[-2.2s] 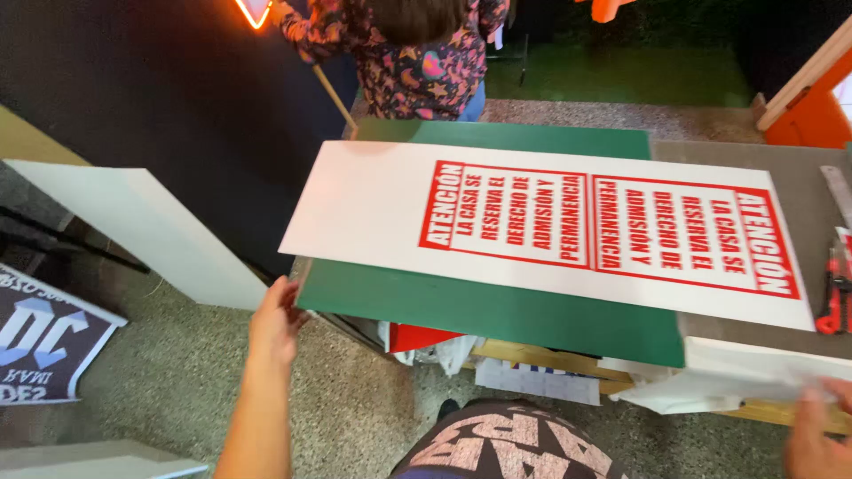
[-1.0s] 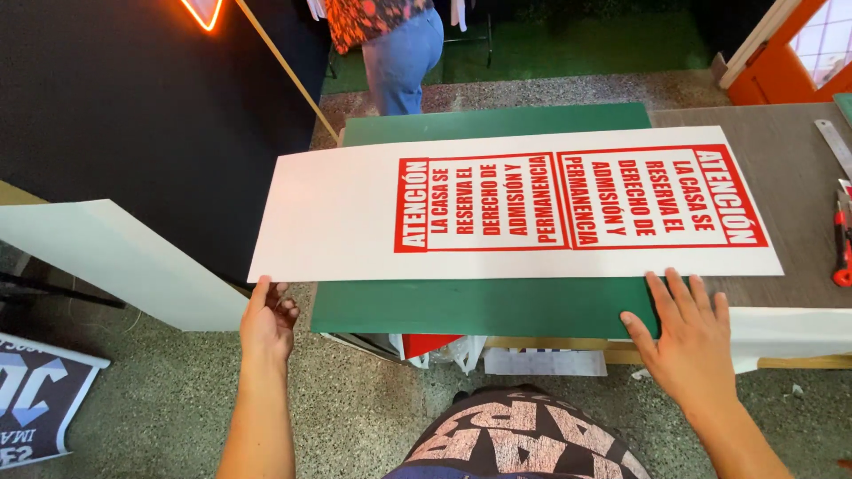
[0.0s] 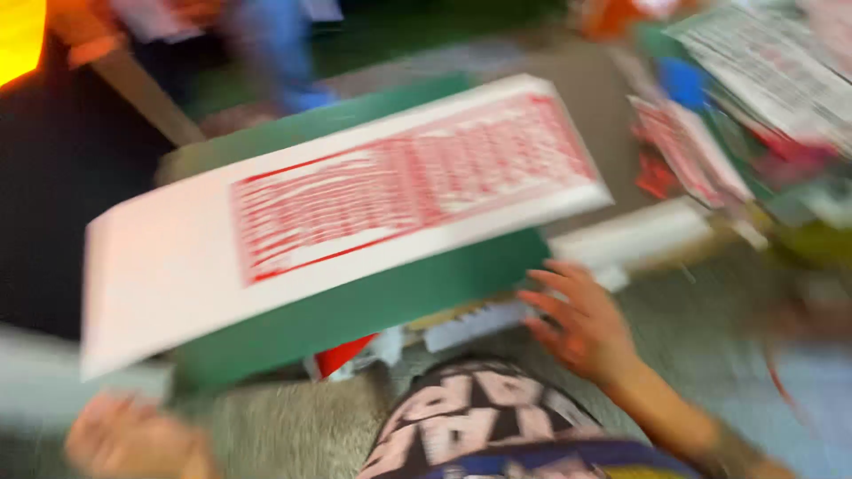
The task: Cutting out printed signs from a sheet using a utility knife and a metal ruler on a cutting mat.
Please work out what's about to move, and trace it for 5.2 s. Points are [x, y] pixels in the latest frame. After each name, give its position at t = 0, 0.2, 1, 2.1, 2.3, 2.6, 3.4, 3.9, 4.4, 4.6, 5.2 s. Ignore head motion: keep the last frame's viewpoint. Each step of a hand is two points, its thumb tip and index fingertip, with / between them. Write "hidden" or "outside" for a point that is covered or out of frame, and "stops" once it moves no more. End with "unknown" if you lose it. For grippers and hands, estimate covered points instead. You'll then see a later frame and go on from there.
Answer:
white sheet with two red printed signs: [349, 206] [349, 206] [349, 206] [349, 206] [349, 206] [349, 206] [349, 206] [349, 206] [339, 211] [340, 208] [327, 221]
red and black utility knife: [650, 157] [650, 157] [650, 157] [650, 157] [650, 157] [646, 141] [494, 260] [273, 363] [209, 372] [225, 349] [198, 343]
metal ruler: [686, 140] [686, 140] [686, 140] [686, 140] [686, 140] [701, 130] [451, 181] [208, 288] [151, 271] [182, 237] [201, 239]
left hand: [117, 409]/[115, 401] [173, 349]/[159, 348] [330, 343]/[336, 333] [538, 250]/[533, 235] [650, 178]/[640, 150] [666, 157]/[640, 116] [515, 275]/[491, 263] [279, 364]/[268, 354] [224, 364]/[214, 361] [238, 339]/[228, 340] [224, 332]/[216, 338]
right hand: [531, 323]/[525, 299] [560, 343]/[550, 327] [636, 332]/[677, 357] [669, 274]/[681, 294] [717, 246]/[677, 268] [732, 223]/[687, 243] [524, 291]/[518, 303] [364, 384]/[349, 366] [387, 315]/[377, 291] [393, 316]/[380, 288] [401, 309]/[372, 278]

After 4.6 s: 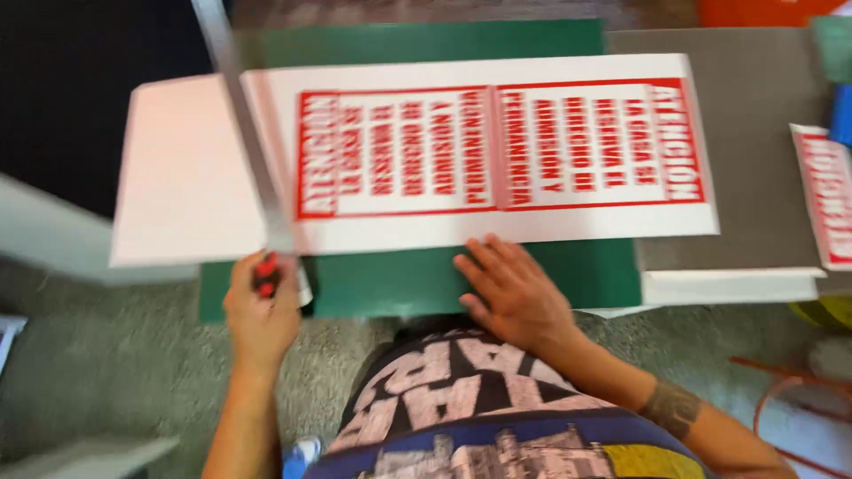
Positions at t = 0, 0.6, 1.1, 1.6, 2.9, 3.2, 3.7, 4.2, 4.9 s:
white sheet with two red printed signs: [426, 153] [407, 163] [436, 152] stops
red and black utility knife: [268, 273] [240, 258] [346, 258] [328, 251] [314, 287] stops
metal ruler: [250, 140] [269, 148] [307, 157] [282, 154] [288, 163] stops
left hand: [284, 267]/[274, 265] [271, 256]/[260, 260] [318, 270]/[319, 261] [303, 267]/[302, 255] [301, 302]/[286, 282] [299, 299]/[287, 281] [296, 299]/[287, 280] stops
right hand: [461, 297]/[455, 262] [470, 290]/[450, 248] [448, 275]/[440, 245] [448, 272]/[447, 245] [292, 178]/[295, 126] stops

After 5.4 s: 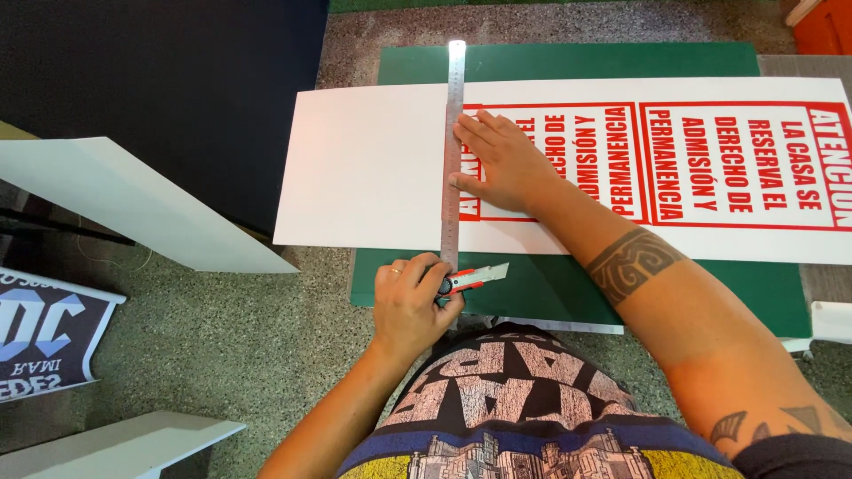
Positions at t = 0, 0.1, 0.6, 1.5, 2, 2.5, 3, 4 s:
red and black utility knife: [471, 279] [471, 279] [472, 278] [420, 264] [434, 92] [452, 88] [458, 104] [447, 224]
left hand: [453, 289]/[449, 271] [452, 288]/[450, 271] [453, 287]/[449, 270] [435, 264]/[427, 255] [436, 118]/[424, 85] [462, 106]/[452, 88] [464, 123]/[454, 104] [455, 262]/[442, 225]
right hand: [452, 178]/[455, 131] [452, 179]/[455, 131] [453, 179]/[455, 132] [450, 218]/[457, 138] [456, 223]/[456, 134] [455, 227]/[462, 136] stops

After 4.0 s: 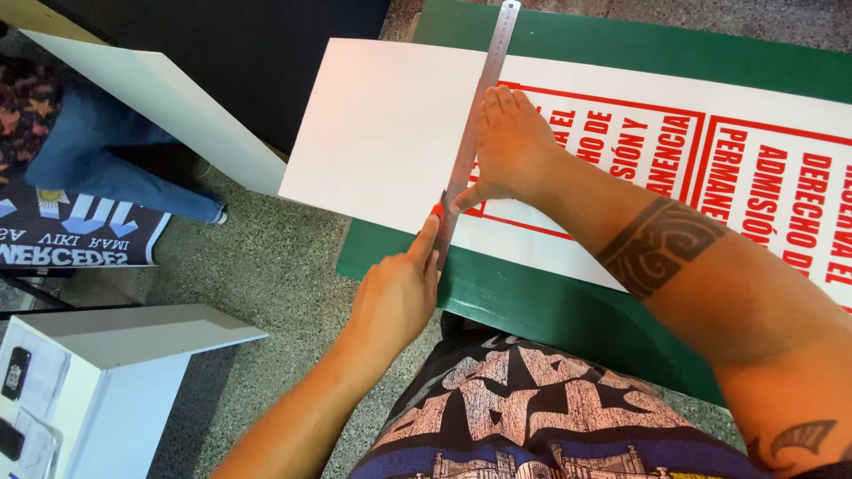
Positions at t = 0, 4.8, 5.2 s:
red and black utility knife: [438, 217] outside outside
metal ruler: [471, 136] [467, 160] [467, 160]
left hand: [436, 259]/[434, 216] outside outside/[493, 465]
right hand: [450, 214]/[478, 99] outside outside/[709, 468]

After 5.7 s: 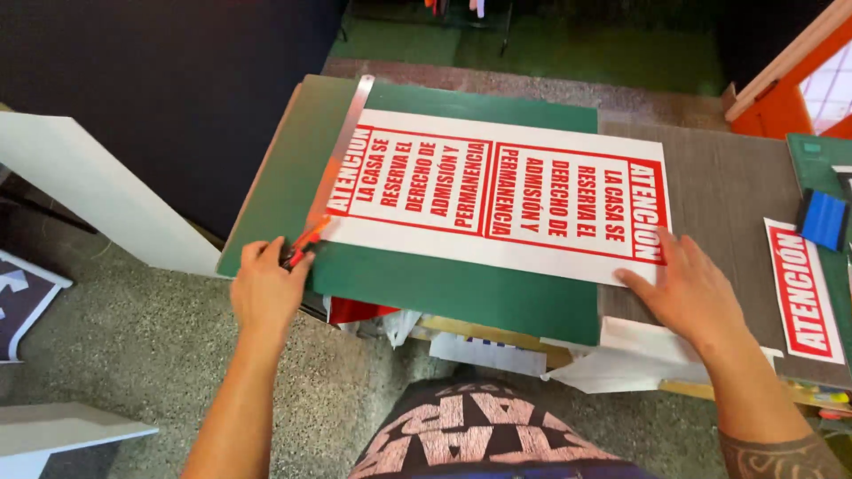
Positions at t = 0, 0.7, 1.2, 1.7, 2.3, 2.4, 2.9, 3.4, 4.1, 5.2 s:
red and black utility knife: [306, 241] [367, 249] [493, 243] [510, 275] stops
metal ruler: [338, 160] [378, 175] [491, 169] stops
left hand: [306, 258]/[281, 241] [372, 259]/[368, 257] [483, 261]/[476, 247] [497, 286]/[489, 265] stops
right hand: [620, 272]/[660, 233] [606, 270]/[640, 232] [559, 220]/[578, 194] [496, 184]/[501, 152] stops

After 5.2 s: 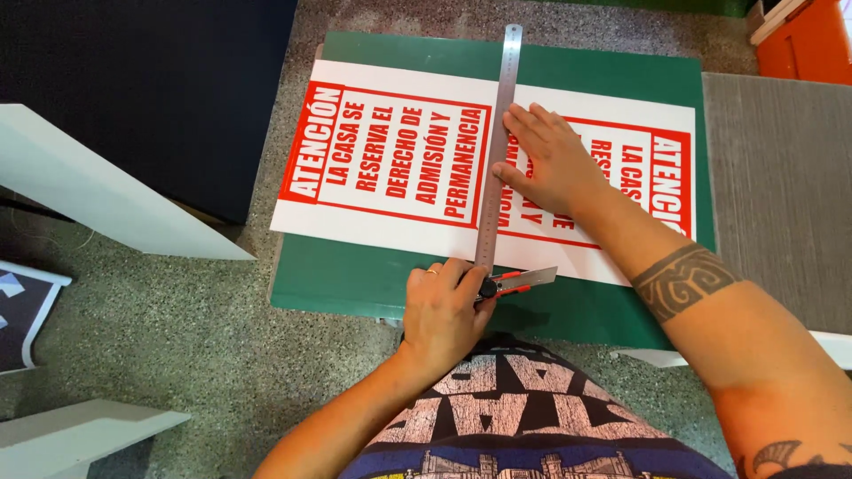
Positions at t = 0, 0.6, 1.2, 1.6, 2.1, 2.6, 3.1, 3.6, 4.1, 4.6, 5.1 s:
red and black utility knife: [514, 282] [505, 283] [488, 85] [509, 91] [510, 98] [497, 140] [490, 195] [477, 274] [462, 331] [306, 217] [253, 175]
left hand: [491, 298]/[486, 274] [489, 294]/[484, 272] [489, 109]/[480, 77] [515, 114]/[502, 97] [516, 126]/[504, 109] [505, 176]/[492, 148] [502, 232]/[486, 199] [489, 328]/[474, 280] [456, 385]/[452, 334] [321, 231]/[296, 226] [290, 206]/[272, 211]
right hand: [497, 170]/[505, 122] [491, 203]/[503, 134] [490, 224]/[500, 128] [490, 224]/[502, 127] [516, 171]/[506, 125] [494, 213]/[493, 118] [487, 222]/[496, 118] [490, 224]/[497, 116] [490, 226]/[499, 119] [592, 163]/[632, 99] [628, 148]/[692, 98]

